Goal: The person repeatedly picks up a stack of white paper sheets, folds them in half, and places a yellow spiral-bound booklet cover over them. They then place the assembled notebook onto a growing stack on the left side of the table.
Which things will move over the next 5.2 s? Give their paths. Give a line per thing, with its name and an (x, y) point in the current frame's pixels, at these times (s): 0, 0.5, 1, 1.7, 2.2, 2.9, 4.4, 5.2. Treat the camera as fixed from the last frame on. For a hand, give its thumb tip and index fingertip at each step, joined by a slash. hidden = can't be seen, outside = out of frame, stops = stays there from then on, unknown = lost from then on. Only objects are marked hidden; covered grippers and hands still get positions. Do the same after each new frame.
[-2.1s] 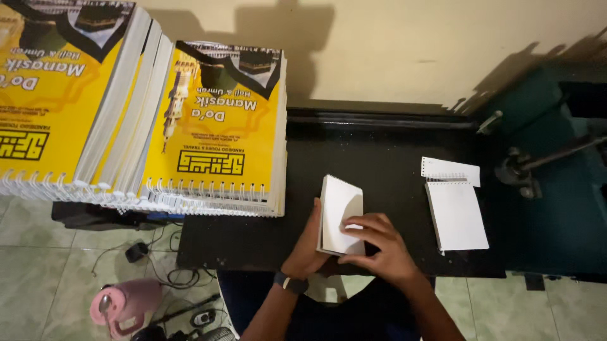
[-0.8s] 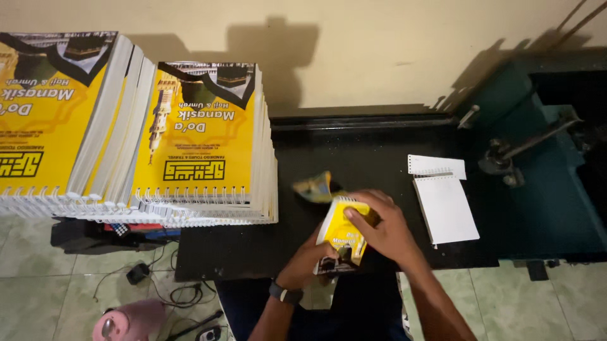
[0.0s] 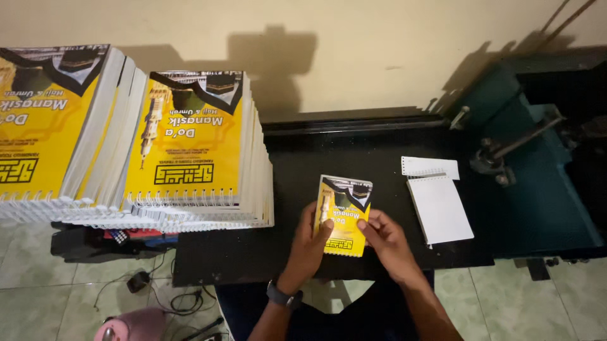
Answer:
yellow-covered spiral booklet: (343, 217) (299, 93) (180, 137) (188, 135) stops
spiral booklet with white back and yellow cover: (440, 208) (440, 208) (440, 208) (440, 208) (432, 207) (356, 234) (350, 206) (342, 180)
left hand: (331, 223)/(326, 204) (326, 231)/(328, 219) (327, 241)/(328, 237) (336, 239)/(336, 231) (341, 238)/(338, 230) (348, 212)/(348, 205) (338, 193)/(326, 173) (339, 214)/(342, 199)
right hand: (360, 225)/(355, 218) (335, 120)/(328, 113) (206, 173)/(200, 140) (320, 167)/(321, 145) (414, 214)/(440, 191) (388, 208)/(385, 191) (355, 184)/(352, 178) (351, 218)/(350, 197)

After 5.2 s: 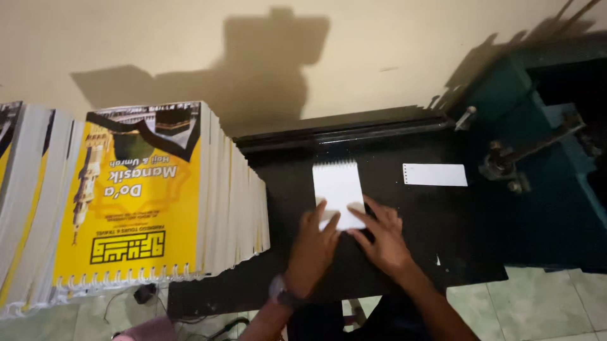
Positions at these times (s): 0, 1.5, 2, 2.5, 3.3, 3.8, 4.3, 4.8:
spiral booklet with white back and yellow cover: (339, 195) (334, 173) (334, 174) (339, 189) (378, 245) (367, 246) (372, 248) (374, 247)
left hand: (337, 231)/(339, 214) (329, 205)/(326, 189) (329, 204)/(327, 188) (326, 233)/(324, 209) (344, 238)/(340, 227) (331, 239)/(332, 235) (340, 239)/(331, 231) (335, 235)/(337, 226)
right hand: (351, 233)/(349, 210) (348, 204)/(350, 189) (348, 203)/(349, 188) (346, 200)/(353, 189) (390, 242)/(398, 234) (378, 238)/(387, 239) (379, 237)/(388, 235) (385, 238)/(393, 237)

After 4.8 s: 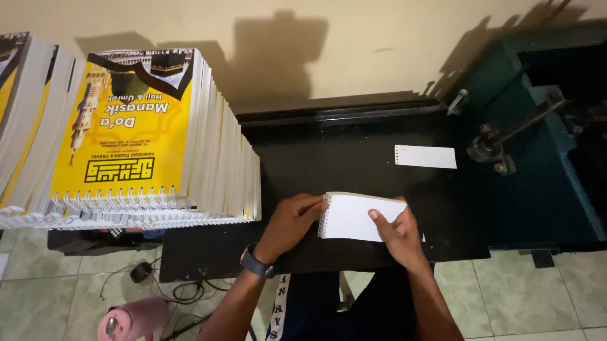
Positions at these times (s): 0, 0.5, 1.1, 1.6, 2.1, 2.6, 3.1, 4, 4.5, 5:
spiral booklet with white back and yellow cover: (361, 217) (361, 220) (362, 218) (367, 214) (347, 216) (320, 234) (333, 260) (343, 210) (188, 60) (174, 97)
left hand: (324, 204)/(328, 198) (331, 209)/(323, 206) (334, 209)/(327, 207) (335, 229)/(328, 220) (323, 216)/(317, 191) (295, 211)/(337, 210) (333, 248)/(353, 240) (299, 221)/(308, 195) (298, 232)/(300, 219) (302, 234)/(304, 222)
right hand: (372, 208)/(380, 208) (371, 213)/(380, 213) (370, 211)/(380, 211) (377, 210)/(387, 209) (356, 238)/(359, 227) (325, 283)/(324, 243) (358, 216)/(356, 212) (354, 225)/(351, 211) (165, 82)/(181, 62) (143, 131)/(159, 106)

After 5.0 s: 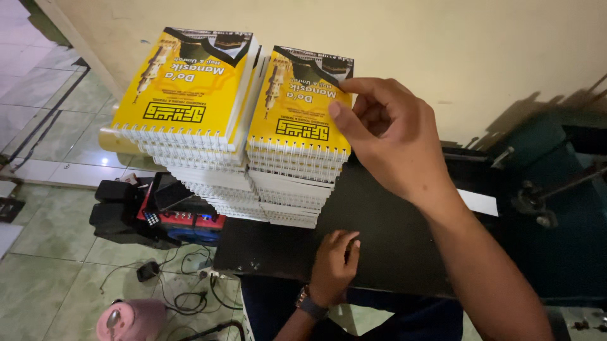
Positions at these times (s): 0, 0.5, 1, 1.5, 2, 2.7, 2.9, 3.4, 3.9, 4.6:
spiral booklet with white back and yellow cover: (303, 99) (298, 101) (298, 101) (295, 112) (295, 112) hidden hidden hidden hidden hidden
left hand: (358, 243)/(360, 233) (360, 243)/(361, 233) (360, 245)/(362, 233) (364, 246)/(366, 240) (478, 269)/(476, 254) outside outside outside outside outside
right hand: (334, 107)/(335, 96) (336, 101)/(336, 95) (320, 146)/(328, 117) (361, 184)/(368, 140) outside outside outside outside outside outside

